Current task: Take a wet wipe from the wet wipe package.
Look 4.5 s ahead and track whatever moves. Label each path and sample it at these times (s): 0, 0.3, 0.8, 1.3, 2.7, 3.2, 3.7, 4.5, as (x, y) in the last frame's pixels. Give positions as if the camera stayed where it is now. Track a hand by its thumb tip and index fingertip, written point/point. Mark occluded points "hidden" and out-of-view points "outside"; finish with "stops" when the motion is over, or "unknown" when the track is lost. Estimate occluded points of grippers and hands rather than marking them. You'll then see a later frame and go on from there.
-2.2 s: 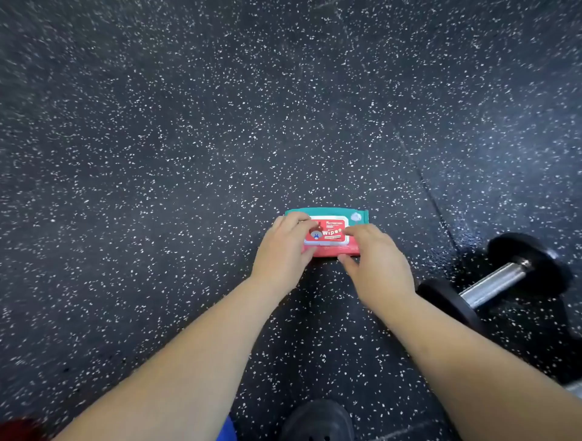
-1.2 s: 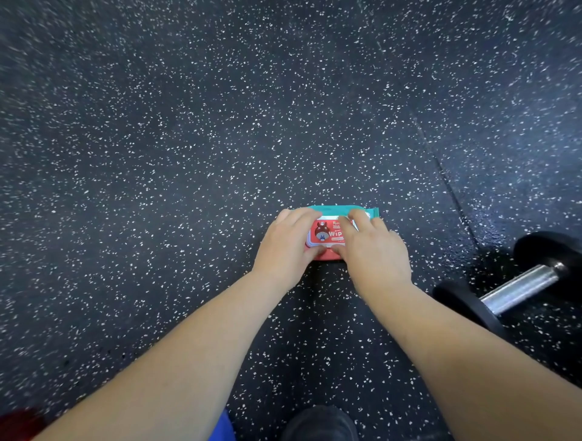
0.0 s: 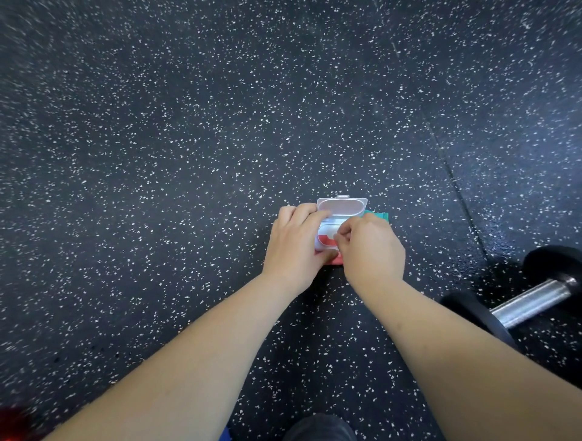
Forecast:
white wet wipe: hidden hidden hidden (337, 232) (395, 186) (361, 274) (355, 266) outside
left hand: (336, 250)/(327, 214) (334, 248)/(327, 214) (335, 250)/(327, 213) (332, 247)/(327, 214) (332, 248)/(325, 215) (315, 236)/(320, 229) (333, 234)/(332, 226) outside
right hand: (345, 234)/(345, 235) (352, 247)/(351, 232) (347, 226)/(348, 233) (341, 232)/(342, 233) (429, 142)/(424, 145) (360, 232)/(354, 240) (358, 226)/(354, 237) outside

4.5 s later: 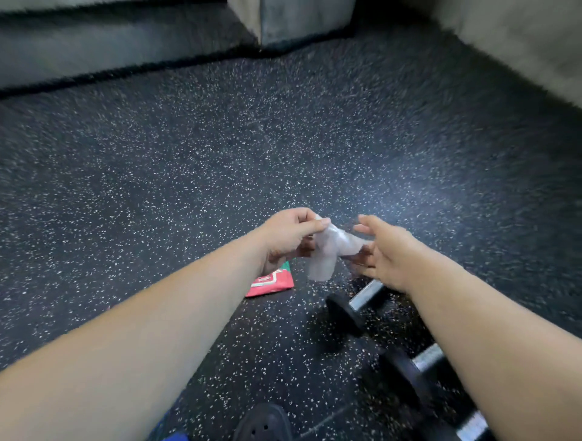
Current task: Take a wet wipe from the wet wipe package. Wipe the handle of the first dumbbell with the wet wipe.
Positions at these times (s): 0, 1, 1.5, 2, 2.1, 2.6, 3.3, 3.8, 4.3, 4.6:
white wet wipe: (331, 247) (447, 246) (396, 260) (386, 288) (385, 290) (385, 298) (389, 292) (390, 285) (388, 278) (393, 286)
left hand: (328, 225)/(320, 230) (434, 243)/(438, 225) (387, 251)/(384, 253) (374, 284)/(376, 269) (371, 281)/(374, 275) (375, 290)/(372, 290) (370, 275)/(376, 282) (376, 280)/(378, 281) (385, 278)/(385, 278) (384, 279)/(383, 270)
right hand: (354, 219)/(349, 229) (463, 239)/(467, 228) (411, 257)/(412, 259) (409, 279)/(410, 271) (394, 289)/(402, 276) (397, 303)/(395, 298) (397, 304)/(396, 297) (407, 309)/(405, 289) (390, 282)/(392, 278) (401, 290)/(400, 287)

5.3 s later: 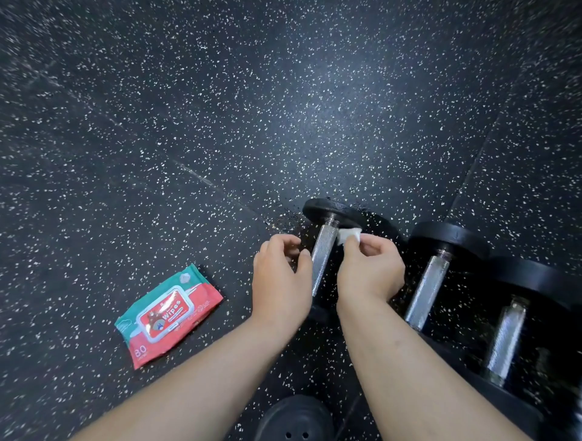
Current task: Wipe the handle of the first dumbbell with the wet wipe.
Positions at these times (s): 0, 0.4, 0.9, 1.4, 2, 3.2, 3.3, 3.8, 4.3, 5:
white wet wipe: (348, 235) (333, 226) (329, 228) (330, 227) (337, 231) (321, 227) (323, 228) (337, 231) (325, 230) (327, 230)
left hand: (303, 251)/(301, 242) (294, 261)/(283, 253) (291, 273)/(281, 257) (289, 275)/(279, 257) (291, 276)/(284, 257) (298, 281)/(288, 258) (298, 281)/(288, 258) (297, 280)/(286, 256) (294, 279)/(286, 256) (292, 278)/(287, 257)
right hand: (359, 234)/(360, 236) (336, 237)/(331, 223) (319, 245)/(323, 224) (319, 244)/(325, 223) (331, 244)/(340, 225) (344, 244)/(326, 234) (348, 246)/(332, 235) (342, 257)/(335, 226) (319, 261)/(329, 230) (324, 259)/(329, 234)

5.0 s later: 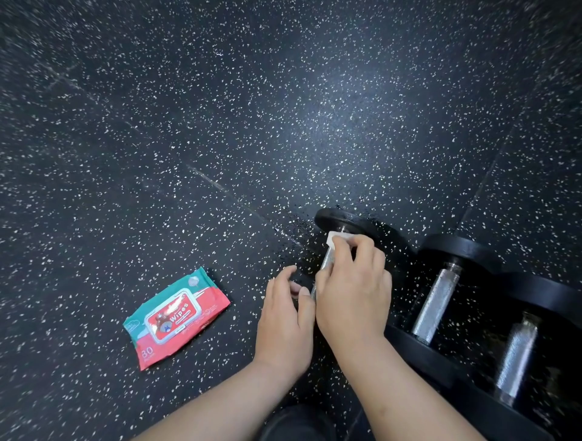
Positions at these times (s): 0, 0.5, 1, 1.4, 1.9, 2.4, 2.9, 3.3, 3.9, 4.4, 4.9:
white wet wipe: (336, 239) (349, 244) (343, 244) (342, 245) (326, 239) (326, 241) (329, 242) (328, 241) (341, 247) (332, 251) (333, 253)
left hand: (301, 286)/(296, 265) (298, 287)/(293, 265) (295, 287)/(293, 266) (298, 283)/(282, 268) (327, 306)/(275, 279) (347, 317)/(282, 278) (349, 326)/(282, 281) (348, 325)/(281, 279) (354, 328)/(283, 277) stops
right hand: (333, 268)/(338, 243) (337, 269)/(351, 243) (333, 263)/(341, 238) (337, 251)/(341, 242) (340, 244)/(339, 241) (340, 253)/(338, 244) (341, 252)/(333, 246) (340, 252)/(331, 244) (344, 244)/(344, 243) (325, 252)/(327, 252) (327, 250)/(331, 251)

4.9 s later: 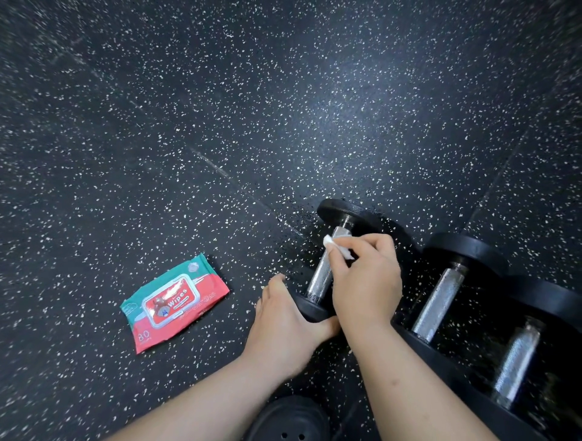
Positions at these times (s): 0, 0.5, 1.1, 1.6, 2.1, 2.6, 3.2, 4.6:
white wet wipe: (336, 246) (349, 241) (348, 250) (350, 248) (328, 240) (321, 248) (327, 248) (347, 252)
right hand: (331, 243)/(335, 244) (349, 240)/(348, 243) (341, 260)/(338, 247) (353, 252)/(340, 251) (328, 243)/(330, 243) (326, 244)/(330, 253) (323, 249)/(325, 241) (344, 253)/(337, 251)

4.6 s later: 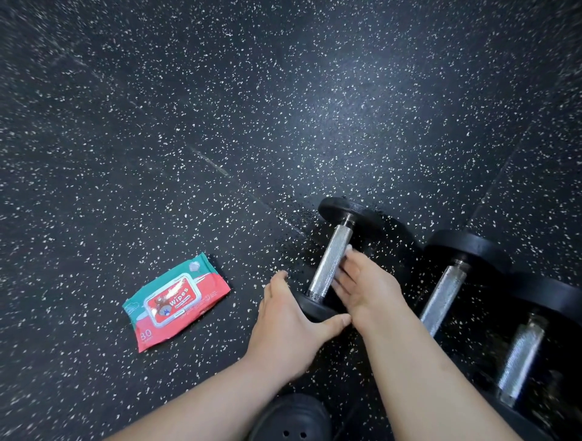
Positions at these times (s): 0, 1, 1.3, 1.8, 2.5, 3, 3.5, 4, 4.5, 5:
white wet wipe: (347, 250) (328, 241) (345, 252) (337, 248) (338, 251) (330, 251) (326, 246) (323, 258) (328, 261) (339, 268)
right hand: (344, 251)/(338, 249) (339, 255)/(324, 242) (347, 248)/(342, 253) (340, 246)/(342, 250) (339, 254)/(341, 250) (329, 251)/(328, 247) (324, 240)/(328, 241) (320, 254)/(321, 253) (330, 265)/(331, 264) (339, 272)/(341, 268)

